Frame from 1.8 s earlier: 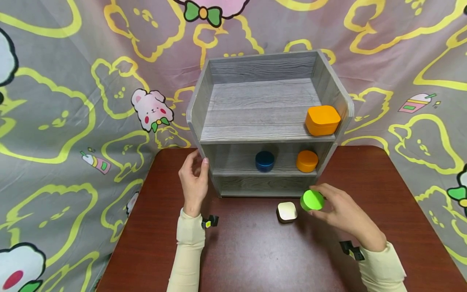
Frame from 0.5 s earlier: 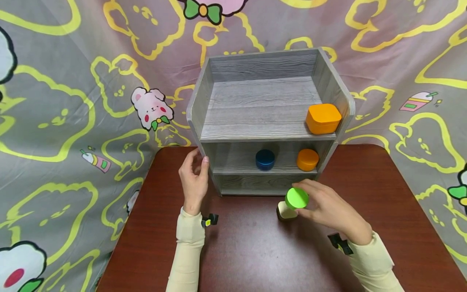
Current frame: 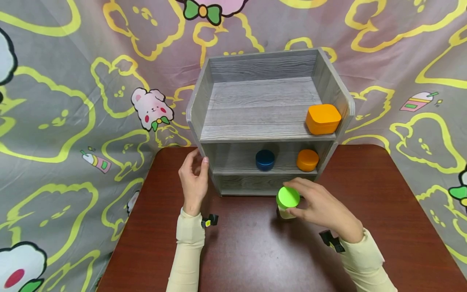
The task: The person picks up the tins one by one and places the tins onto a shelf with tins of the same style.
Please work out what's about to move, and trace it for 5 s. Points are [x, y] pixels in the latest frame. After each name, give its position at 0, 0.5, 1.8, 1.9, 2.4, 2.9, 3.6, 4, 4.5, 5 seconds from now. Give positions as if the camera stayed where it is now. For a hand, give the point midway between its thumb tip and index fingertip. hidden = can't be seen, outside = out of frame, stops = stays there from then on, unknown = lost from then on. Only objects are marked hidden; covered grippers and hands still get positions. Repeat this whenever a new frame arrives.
green round tin: [287, 198] [274, 199] [244, 182] [243, 180] [236, 172] [232, 162] [227, 161] stops
right hand: [286, 198] [273, 199] [240, 184] [239, 182] [233, 173] [229, 165] stops

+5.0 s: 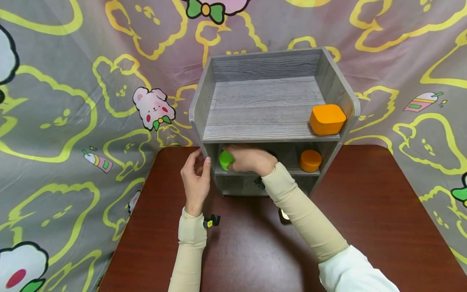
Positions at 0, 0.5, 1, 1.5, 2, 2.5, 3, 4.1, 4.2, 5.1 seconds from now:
right hand: [228, 163] [222, 158] [225, 164] [226, 172] [235, 182] [247, 188] [258, 191] [275, 194] [276, 195] [285, 199]

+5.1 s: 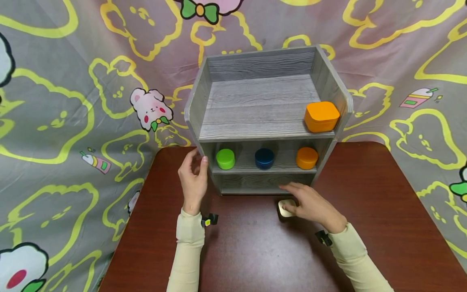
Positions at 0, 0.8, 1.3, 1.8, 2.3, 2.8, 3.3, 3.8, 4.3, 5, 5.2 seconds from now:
right hand: [282, 197] [284, 203] [285, 207] [284, 210] [285, 210] [285, 210] [285, 210] [285, 210] [283, 210] stops

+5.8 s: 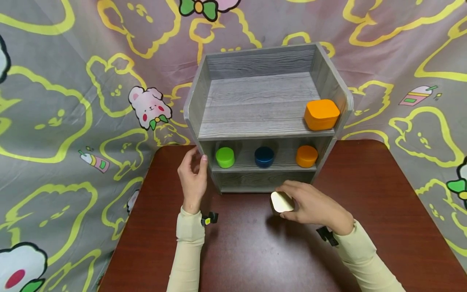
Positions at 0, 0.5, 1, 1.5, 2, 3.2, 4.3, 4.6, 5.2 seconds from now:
gold square tin: [282, 203] [282, 201] [281, 200] [279, 200] [279, 200] [273, 184] [267, 160] [269, 150] [262, 129]
right hand: [278, 205] [277, 204] [277, 203] [275, 203] [275, 202] [267, 188] [262, 163] [263, 152] [257, 132]

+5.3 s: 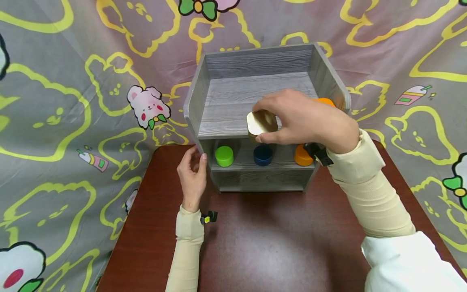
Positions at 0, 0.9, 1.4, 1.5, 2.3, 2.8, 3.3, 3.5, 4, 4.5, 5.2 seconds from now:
gold square tin: [262, 125] [264, 111] stops
right hand: [256, 128] [262, 118] [262, 118] [262, 118] [263, 114] [264, 103] [278, 127] [278, 141] [275, 164] [260, 178] [230, 190]

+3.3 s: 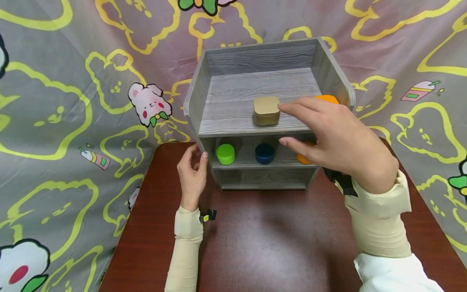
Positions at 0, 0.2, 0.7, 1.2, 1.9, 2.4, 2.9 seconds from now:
right hand: [279, 126] [280, 140] [277, 163] [261, 176] [231, 188] [219, 193] [209, 198]

